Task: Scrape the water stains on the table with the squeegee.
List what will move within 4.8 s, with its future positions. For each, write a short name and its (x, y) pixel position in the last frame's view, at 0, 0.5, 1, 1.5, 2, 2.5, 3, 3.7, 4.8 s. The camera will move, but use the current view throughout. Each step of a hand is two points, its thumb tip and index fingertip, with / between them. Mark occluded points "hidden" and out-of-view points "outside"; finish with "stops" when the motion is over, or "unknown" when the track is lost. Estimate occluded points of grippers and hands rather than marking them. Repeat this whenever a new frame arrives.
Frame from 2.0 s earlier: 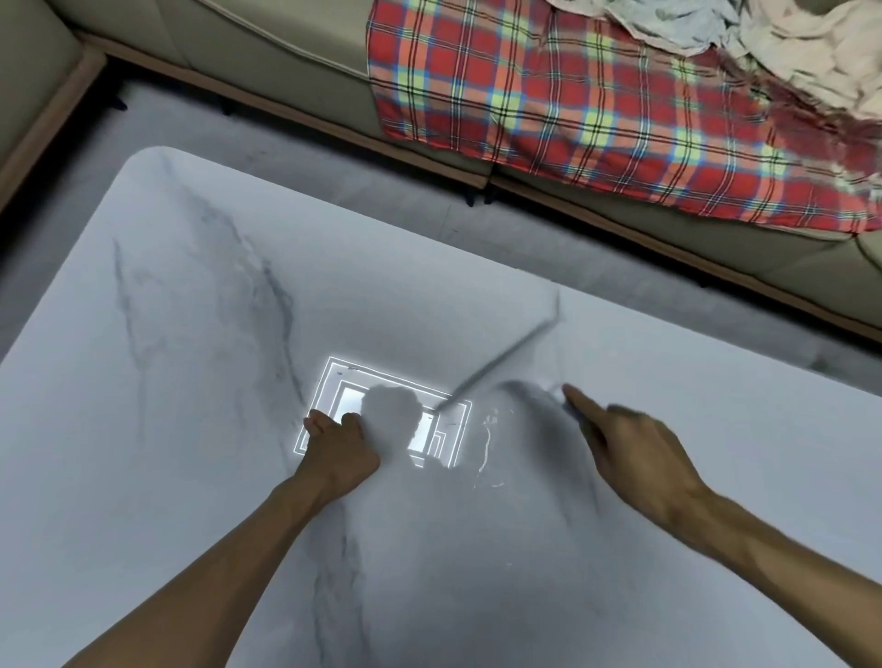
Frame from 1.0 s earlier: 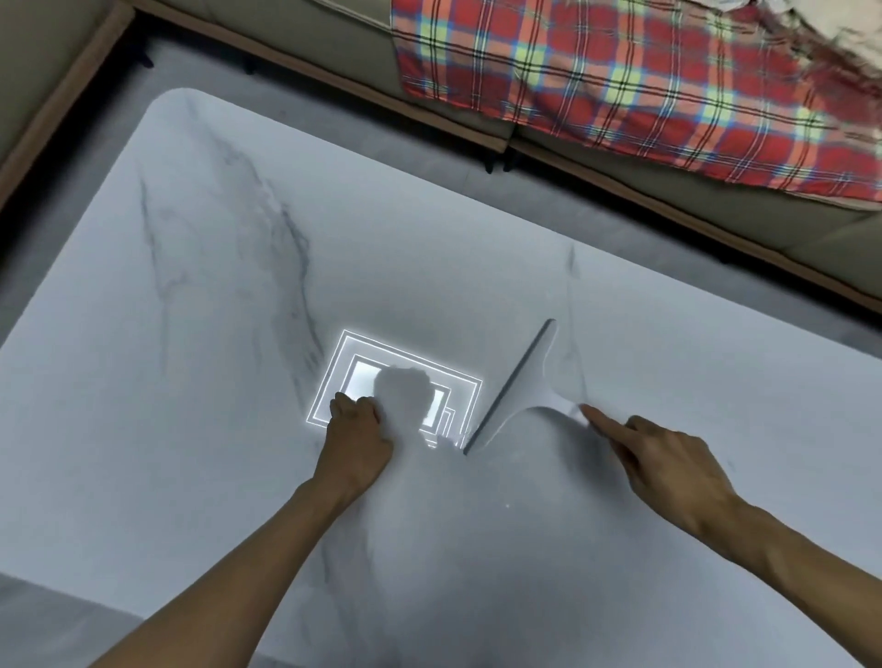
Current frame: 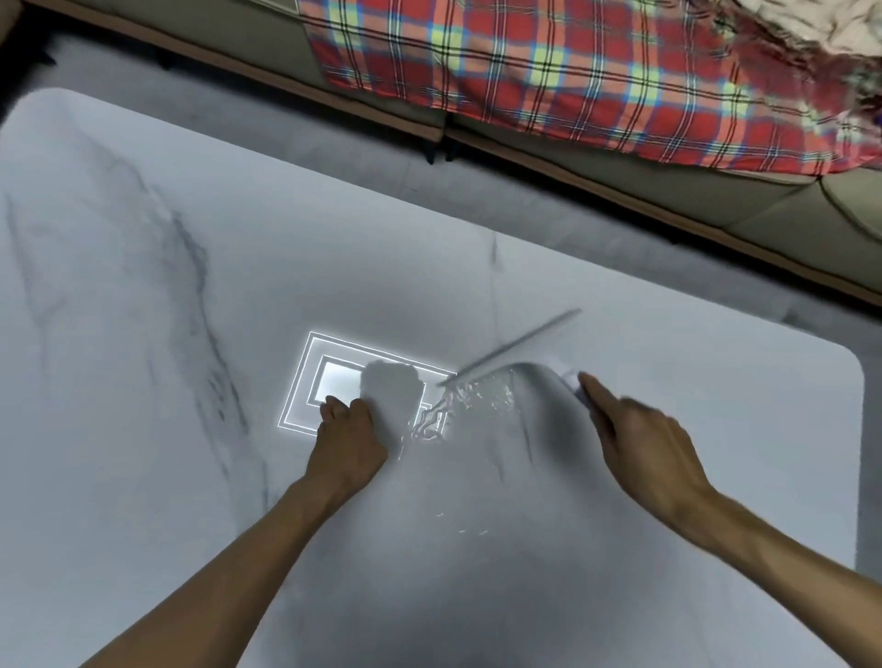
white squeegee: (535, 355) (537, 312) (605, 272) (536, 365) (501, 361) (504, 461) (540, 557) (300, 582) outside
left hand: (349, 440)/(352, 421) (341, 433)/(351, 412) (368, 450)/(366, 430) (351, 484)/(346, 461) (327, 547)/(329, 518) (330, 570)/(329, 528) (334, 561)/(337, 552) (255, 621)/(257, 606) outside
right hand: (595, 406)/(578, 372) (580, 378)/(572, 339) (618, 305)/(616, 300) (566, 402)/(563, 357) (531, 418)/(527, 376) (551, 533)/(538, 482) (597, 612)/(574, 558) (377, 572)/(342, 552) (205, 652)/(162, 643)

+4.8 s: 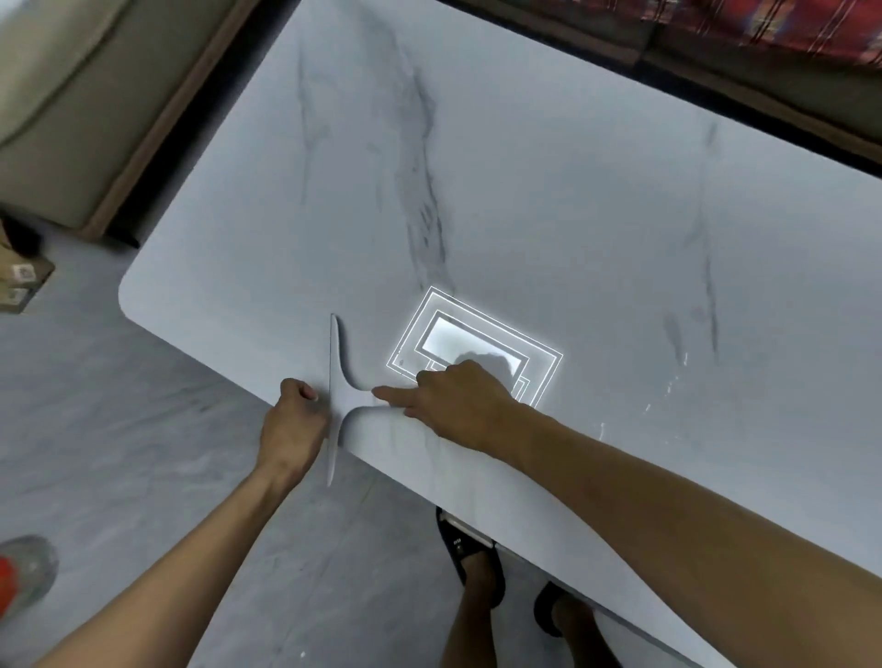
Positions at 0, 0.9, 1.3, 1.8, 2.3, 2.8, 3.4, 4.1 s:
white squeegee: (349, 398) (672, 486) (537, 539) (764, 602) (649, 593) (666, 582) (590, 495) (462, 515)
left hand: (313, 408)/(311, 400) (480, 459)/(482, 462) (493, 509)/(489, 526) (536, 545)/(527, 553) (532, 532)/(520, 537) (492, 509)/(494, 525) (479, 463)/(476, 480) (408, 455)/(405, 450)
right hand: (405, 400)/(374, 383) (771, 563)/(734, 510) (632, 579)/(597, 547) outside/(842, 607) (751, 613)/(709, 577) (763, 595)/(716, 560) (679, 519)/(649, 492) (538, 506)/(499, 486)

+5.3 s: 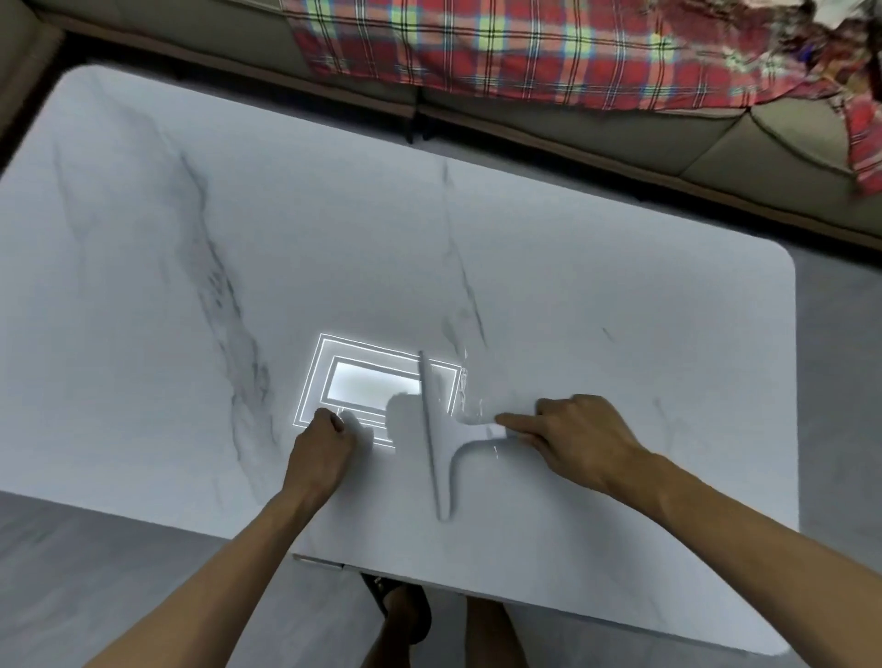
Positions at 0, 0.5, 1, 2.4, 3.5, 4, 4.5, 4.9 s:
white squeegee: (451, 434) (478, 379) (559, 269) (546, 193) (474, 278) (596, 279) (591, 250) (620, 199)
left hand: (347, 418)/(344, 430) (399, 382)/(388, 392) (445, 356)/(451, 339) (462, 357)/(455, 344) (429, 344)/(428, 340) unknown
right hand: (513, 429)/(494, 417) (541, 375)/(522, 367) (620, 273)/(604, 260) (569, 204)/(560, 202) (533, 296)/(504, 275) (660, 278)/(636, 263) (636, 281)/(622, 258) (650, 220)/(640, 204)

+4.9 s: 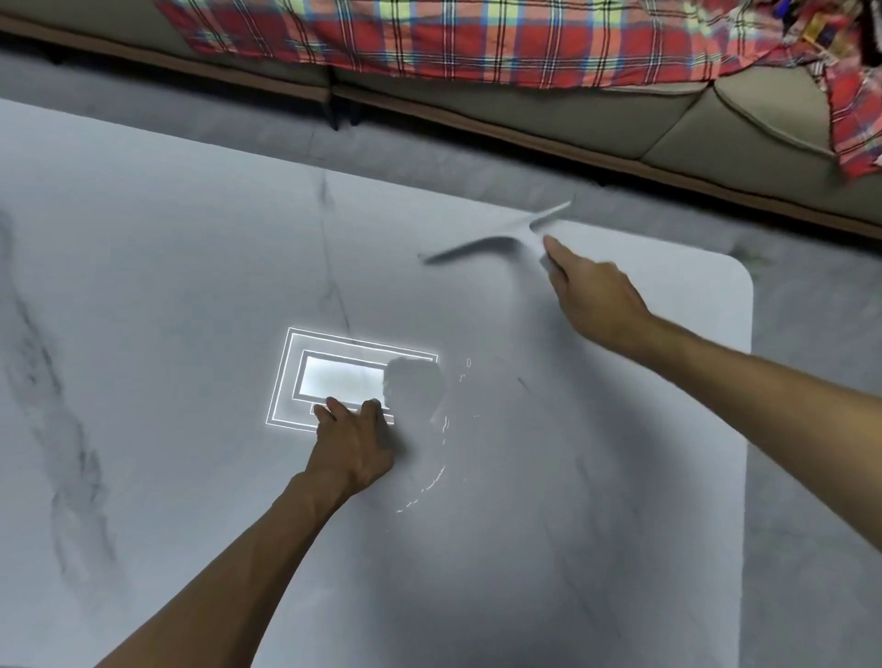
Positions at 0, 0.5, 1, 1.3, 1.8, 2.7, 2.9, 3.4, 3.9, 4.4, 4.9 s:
white squeegee: (517, 233) (529, 354) (516, 255) (492, 339) (522, 521) outside (305, 655) (529, 606) outside (565, 656) outside
left hand: (383, 448)/(367, 408) (377, 450)/(365, 412) (334, 506)/(327, 473) (326, 546)/(326, 521) (319, 630)/(318, 605) outside/(216, 662) outside/(263, 651) outside/(333, 657) outside outside outside
right hand: (552, 262)/(545, 237) (577, 413)/(561, 365) (533, 299)/(531, 269) (522, 405)/(516, 363) (564, 579)/(550, 529) outside (402, 630)/(359, 611) (610, 647)/(582, 596) outside outside/(619, 634) outside

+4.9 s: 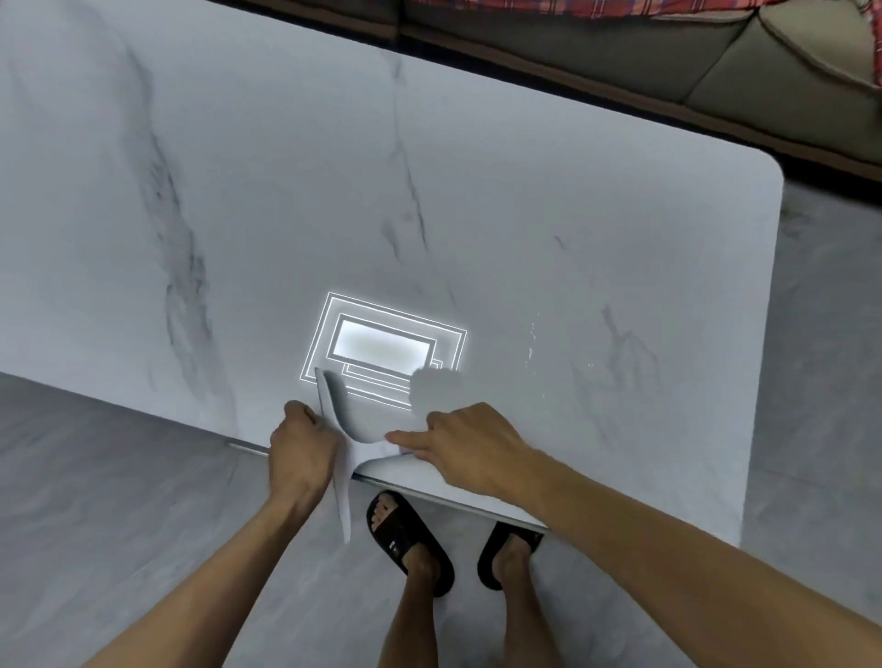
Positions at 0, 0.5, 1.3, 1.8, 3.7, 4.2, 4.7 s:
white squeegee: (350, 453) (321, 372) (521, 249) (643, 194) (714, 162) (684, 200) (650, 242)
left hand: (309, 432)/(307, 431) (265, 447)/(266, 440) (449, 377)/(446, 377) (511, 328)/(501, 315) (515, 321)/(491, 312) (512, 328)/(490, 312) (514, 317)/(498, 314)
right hand: (410, 447)/(380, 433) (389, 369)/(367, 356) (583, 265)/(561, 247) (710, 205)/(691, 182) (716, 200)/(707, 203) unknown

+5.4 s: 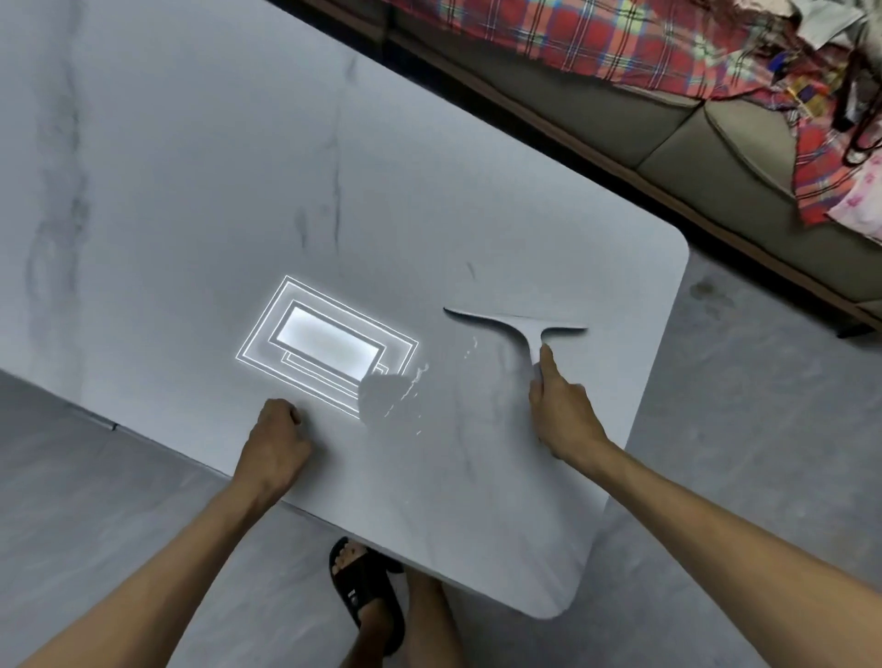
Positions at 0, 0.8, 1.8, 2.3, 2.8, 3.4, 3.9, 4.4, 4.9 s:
white squeegee: (529, 331) (235, 515) (384, 495) (482, 514) (415, 419) (575, 244) (540, 351) (438, 278) (480, 486)
left hand: (297, 444)/(294, 426) (211, 480)/(207, 465) (303, 489)/(304, 467) (337, 518)/(344, 500) (368, 502)/(369, 486) (452, 482)/(456, 469) (450, 472)/(448, 458) (371, 496)/(366, 487) (363, 539)/(358, 524)
right hand: (537, 395)/(540, 347) (316, 497)/(275, 476) (445, 520)/(419, 486) (548, 534)/(525, 496) (478, 426)/(452, 404) (605, 270)/(592, 246) (586, 386)/(559, 342) (466, 338)/(446, 287) (545, 517)/(495, 473)

